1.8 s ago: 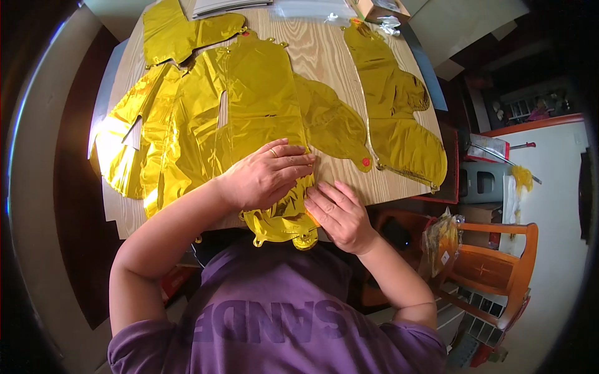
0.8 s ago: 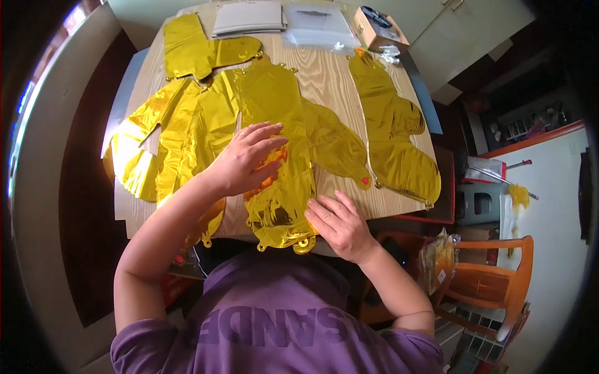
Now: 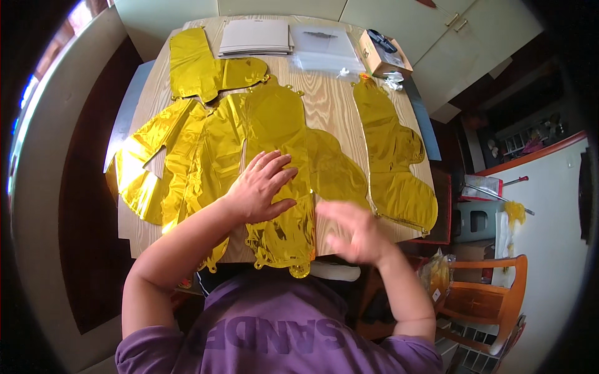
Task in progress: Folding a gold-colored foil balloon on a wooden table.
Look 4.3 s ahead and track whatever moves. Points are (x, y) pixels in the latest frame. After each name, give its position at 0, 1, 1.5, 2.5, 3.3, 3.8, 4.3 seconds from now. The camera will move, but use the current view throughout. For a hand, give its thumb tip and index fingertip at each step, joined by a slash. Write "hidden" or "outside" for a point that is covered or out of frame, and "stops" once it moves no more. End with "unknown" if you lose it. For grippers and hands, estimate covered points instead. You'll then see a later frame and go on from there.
gold foil letter K balloon: (279, 170) (283, 168) (278, 166) (277, 166) (284, 179) (268, 175) (292, 183)
right hand: (326, 230)/(324, 205) (328, 144)/(333, 138) (310, 135)/(308, 121) (304, 165)/(302, 135) (319, 182)/(321, 153) (296, 173)/(294, 143) (333, 217)/(341, 194)

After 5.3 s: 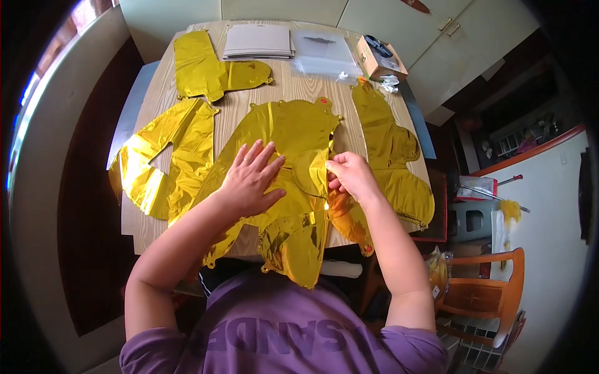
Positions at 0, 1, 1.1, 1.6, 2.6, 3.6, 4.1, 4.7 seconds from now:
gold foil letter K balloon: (294, 180) (302, 177) (301, 176) (277, 172) (281, 173) stops
left hand: (280, 191)/(279, 155) (295, 188)/(292, 151) (282, 177)/(280, 140) (242, 182)/(242, 152) (245, 181)/(243, 150) (250, 185)/(253, 156) (250, 187)/(253, 158) (254, 189)/(253, 154)
right hand: (327, 161)/(330, 166) (333, 162)/(333, 167) (331, 163)/(332, 168) (306, 147)/(308, 153) (303, 145)/(307, 150) (325, 188)/(324, 171) (302, 183)/(299, 161) unknown

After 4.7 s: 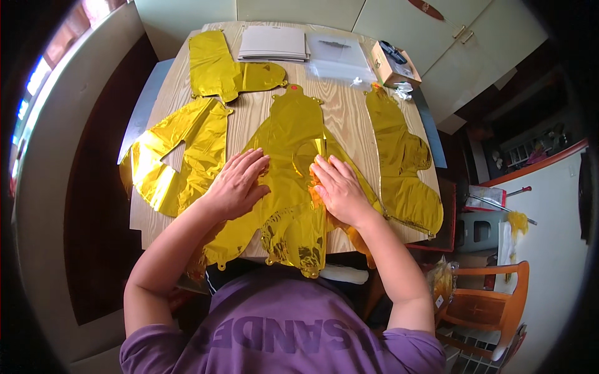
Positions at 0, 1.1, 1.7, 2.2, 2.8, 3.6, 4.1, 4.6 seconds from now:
left hand: (265, 191)/(266, 156) (306, 221)/(308, 166) (306, 221)/(308, 165) (305, 221)/(308, 167) (294, 201)/(305, 173) (279, 184)/(299, 152) (269, 202)/(276, 172) (265, 197)/(274, 172)

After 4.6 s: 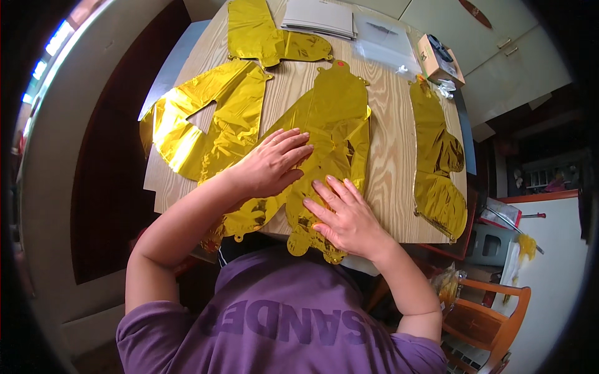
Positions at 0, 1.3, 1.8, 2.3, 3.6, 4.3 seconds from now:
left hand: (296, 171)/(310, 146) (297, 175)/(310, 148) (301, 183)/(312, 149) (301, 182)/(311, 149) (312, 162)/(327, 134) (352, 162)/(365, 147)
right hand: (316, 227)/(308, 202) (333, 258)/(324, 241) (337, 256)/(333, 242) (335, 266)/(333, 246) (339, 211)/(343, 178) (356, 200)/(358, 173)

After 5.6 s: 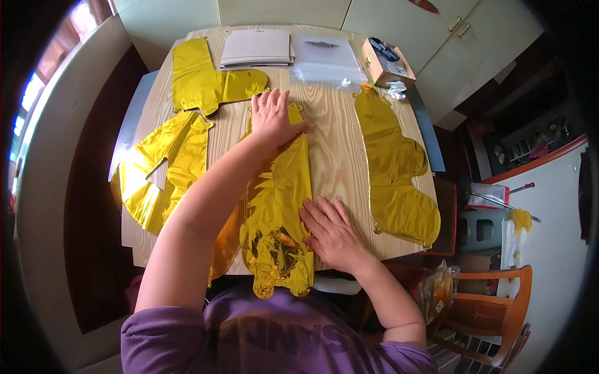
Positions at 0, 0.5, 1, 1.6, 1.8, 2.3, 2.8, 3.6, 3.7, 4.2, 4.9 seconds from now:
gold foil letter K balloon: (276, 189) (274, 192) (277, 195) (271, 198) (272, 200) (271, 205) (278, 198) (286, 196) stops
left hand: (305, 125)/(286, 90) (289, 198)/(299, 173) (300, 205)/(313, 186) (219, 255)/(230, 260) (209, 283)/(226, 287) (245, 279)/(236, 278) (239, 224)/(246, 206) (263, 211)/(260, 177) (262, 209)/(260, 175) (255, 166)/(252, 142) (258, 186)/(258, 157)
right hand: (306, 239)/(304, 211) (321, 225)/(317, 203) (315, 267)/(310, 245) (304, 207)/(303, 184) (296, 214)/(294, 189) (298, 213)/(294, 189) (302, 205)/(296, 184) (267, 260)/(263, 237) (266, 259)/(261, 236) (261, 262)/(260, 235) (271, 258)/(270, 232)

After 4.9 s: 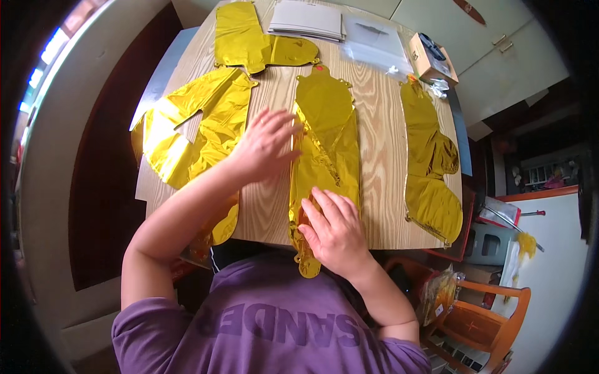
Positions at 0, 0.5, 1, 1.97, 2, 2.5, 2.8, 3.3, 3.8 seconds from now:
gold foil letter K balloon: (326, 164) (325, 163) (325, 165) (326, 166) (325, 166) (329, 153) (328, 141) (328, 139) (326, 150)
left hand: (295, 153)/(300, 123) (292, 173)/(296, 145) (298, 137)/(297, 113) (318, 166)/(306, 122) (321, 169)/(310, 122) (329, 181)/(322, 136) (329, 183)/(322, 139) (330, 183)/(323, 139) (329, 172)/(322, 127)
right hand: (301, 229)/(305, 201) (289, 240)/(289, 214) (289, 242)/(287, 217) (338, 169)/(342, 146) (338, 169)/(343, 147) (329, 32)/(332, 26) (314, 35)/(316, 30) (319, 24)/(321, 25) (344, 27)/(344, 28)

